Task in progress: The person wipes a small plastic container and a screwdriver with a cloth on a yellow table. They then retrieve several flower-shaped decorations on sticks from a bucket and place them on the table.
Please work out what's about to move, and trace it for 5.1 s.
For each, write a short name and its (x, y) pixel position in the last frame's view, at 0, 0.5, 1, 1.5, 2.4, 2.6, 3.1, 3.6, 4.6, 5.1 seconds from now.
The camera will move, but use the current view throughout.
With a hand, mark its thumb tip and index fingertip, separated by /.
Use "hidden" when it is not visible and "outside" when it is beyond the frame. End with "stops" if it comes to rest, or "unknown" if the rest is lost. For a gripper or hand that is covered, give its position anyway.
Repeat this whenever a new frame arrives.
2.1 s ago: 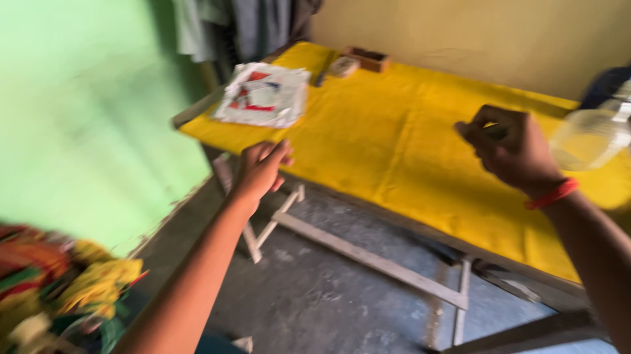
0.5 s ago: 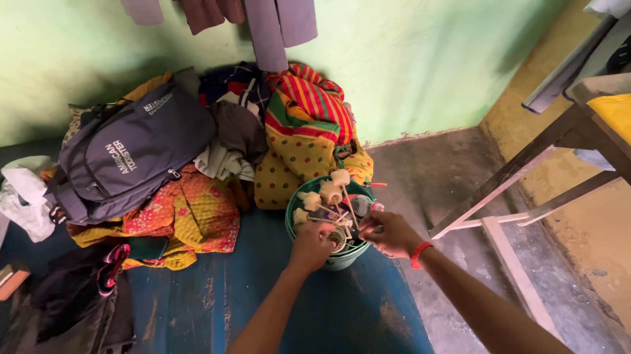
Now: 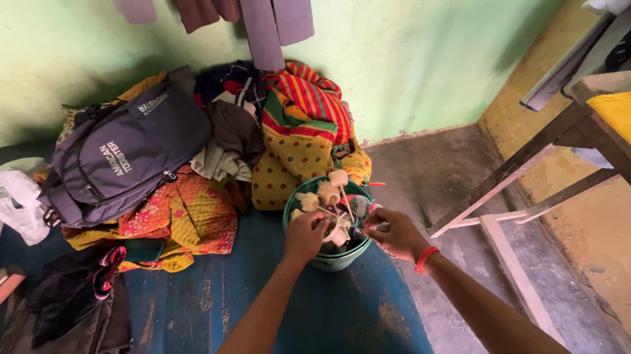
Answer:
crumpled grey-brown cloth: (381, 227) (420, 240) (591, 257) outside hidden hidden hidden hidden hidden hidden
white plastic socket with wire: (333, 230) (384, 213) (566, 213) outside outside outside stops
left hand: (327, 220)/(325, 218) (363, 201)/(370, 205) (507, 209)/(498, 189) (584, 217)/(579, 208) (630, 189)/(619, 183) (565, 181)/(558, 176) (336, 185)/(338, 180) (298, 221)/(304, 221) (317, 226)/(323, 227) (326, 229)/(335, 231)
right hand: (366, 233)/(367, 229) (403, 219)/(401, 210) (593, 223)/(574, 211) outside outside outside (550, 183)/(538, 168) (377, 196)/(371, 193) (335, 215)/(333, 215) (342, 205)/(340, 207)

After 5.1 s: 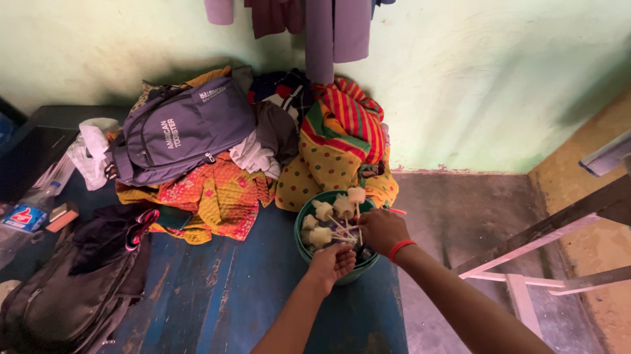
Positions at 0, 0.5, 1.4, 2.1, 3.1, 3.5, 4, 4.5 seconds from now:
crumpled grey-brown cloth: hidden (416, 235) (560, 306) outside hidden hidden (569, 240) (436, 229)
cream flower on a stick: (320, 236) (347, 185) (598, 183) outside outside outside hidden hidden
left hand: (342, 243)/(350, 248) (366, 215)/(372, 214) (576, 246)/(566, 241) (568, 253)/(561, 250) (554, 234)/(548, 231) (407, 195)/(406, 194) (318, 211)/(320, 214) (326, 230)/(328, 234)
right hand: (362, 224)/(360, 226) (398, 211)/(397, 218) (556, 261)/(551, 259) outside outside outside (542, 232)/(558, 232) (417, 227)/(427, 228)

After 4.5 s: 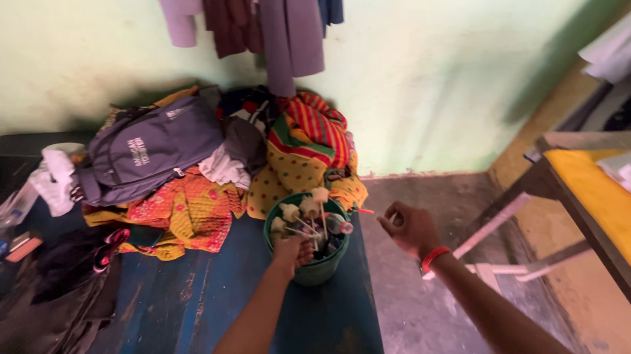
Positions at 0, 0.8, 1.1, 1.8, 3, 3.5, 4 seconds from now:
crumpled grey-brown cloth: (396, 220) (398, 226) (402, 226) (410, 227) (475, 230) (548, 228) outside
cream flower on a stick: (290, 211) (290, 211) (290, 211) (279, 206) (386, 98) (521, 121) outside
left hand: (304, 235)/(307, 239) (306, 231)/(310, 235) (302, 224)/(309, 230) (311, 229)/(302, 232) (393, 166)/(394, 160) (474, 192)/(464, 189) (562, 211)/(552, 204)
right hand: (380, 220)/(390, 221) (382, 226)/(392, 227) (386, 227)/(396, 228) (393, 226)/(403, 228) (454, 225)/(465, 227) (534, 186)/(523, 176) outside/(620, 149)

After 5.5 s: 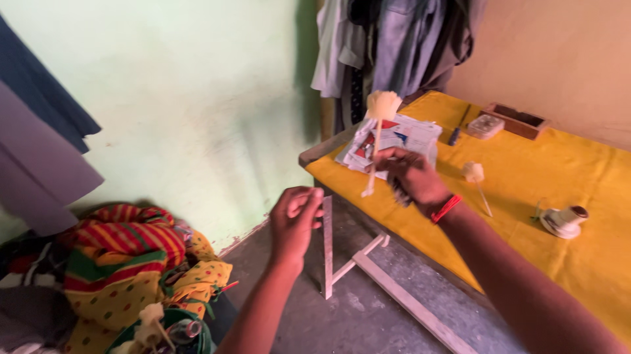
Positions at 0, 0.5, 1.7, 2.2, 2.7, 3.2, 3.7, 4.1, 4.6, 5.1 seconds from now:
crumpled grey-brown cloth: (399, 189) hidden (349, 178) (280, 231) (260, 263) (262, 266) (266, 271) (266, 281) (258, 265) (260, 261)
cream flower on a stick: (383, 106) (461, 138) (451, 157) hidden hidden hidden hidden hidden hidden hidden
cream flower on a stick: (110, 348) (110, 348) (110, 348) (110, 348) (110, 348) (108, 348) (97, 346) (81, 304) (138, 277) (142, 274)
left hand: (318, 194)/(315, 193) (272, 214)/(274, 214) (159, 292)/(162, 288) (146, 332)/(153, 332) (184, 332)/(175, 350) (185, 337)/outside (171, 343)/outside (182, 325)/(180, 327) (229, 306)/(226, 307) (235, 302)/(232, 304)
right hand: (386, 165)/(374, 160) (462, 169)/(467, 176) (332, 182)/(337, 181) (256, 232)/(266, 241) (255, 282)/(245, 254) (252, 274)/(249, 262) (248, 273)/(256, 274) (246, 278)/(239, 271) (232, 265)/(232, 240) (235, 264)/(231, 249)

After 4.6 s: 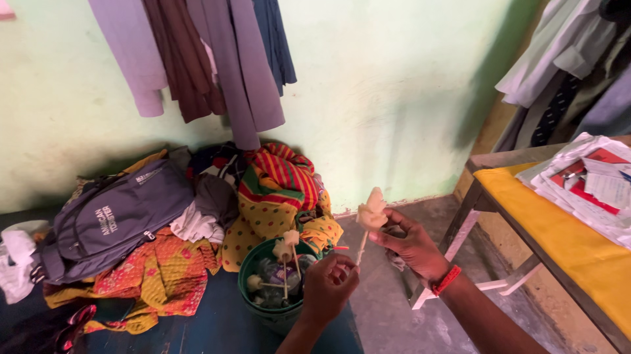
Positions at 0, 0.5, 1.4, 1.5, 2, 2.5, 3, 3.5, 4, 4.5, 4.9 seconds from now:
crumpled grey-brown cloth: (395, 246) (401, 243) (408, 241) (408, 241) (407, 241) (410, 242) (412, 242) (412, 243) (413, 243) (417, 245) (420, 247)
cream flower on a stick: (372, 212) (382, 212) (391, 210) (391, 211) (389, 211) (391, 212) (393, 212) (393, 213) (393, 213) (394, 226) (396, 226)
left hand: (357, 269)/(353, 269) (364, 269)/(360, 269) (363, 271)/(364, 267) (362, 270)/(364, 265) (382, 277)/(372, 267) (375, 273)/(367, 273) (375, 272)/(371, 273) (371, 270)/(375, 266) (369, 270)/(378, 264) (371, 269)/(376, 264) (371, 263)/(374, 261)
right hand: (375, 235)/(375, 213) (379, 236)/(375, 220) (385, 232)/(383, 217) (385, 232)/(383, 218) (385, 232)/(383, 220) (388, 235)/(384, 217) (389, 231)/(385, 215) (389, 232)/(386, 216) (389, 232)/(386, 216) (391, 249)/(387, 221) (395, 246)/(390, 219)

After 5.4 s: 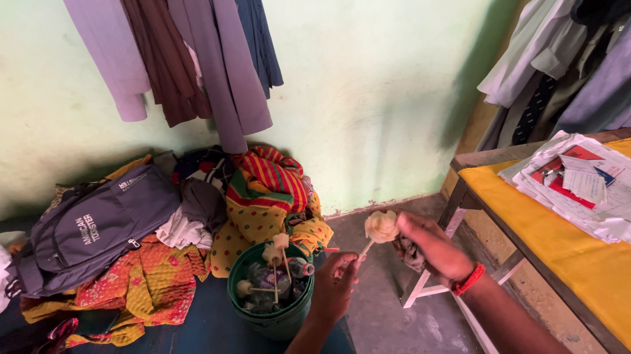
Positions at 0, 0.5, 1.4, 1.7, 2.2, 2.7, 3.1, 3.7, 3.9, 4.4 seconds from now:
crumpled grey-brown cloth: (410, 253) (420, 251) (425, 254) (422, 250) (424, 251) (426, 252) (430, 253) (430, 249) (428, 249) (436, 242)
cream flower on a stick: (382, 226) (386, 236) (391, 229) (388, 231) (390, 230) (392, 229) (394, 228) (395, 225) stops
right hand: (398, 222)/(384, 223) (395, 222)/(386, 246) (396, 224)/(382, 231) (399, 216)/(384, 237) (400, 225)/(391, 236) (397, 229)/(390, 231) (397, 235)/(392, 235) (402, 224)/(396, 231) (402, 221)/(395, 230) (408, 206)/(400, 214)

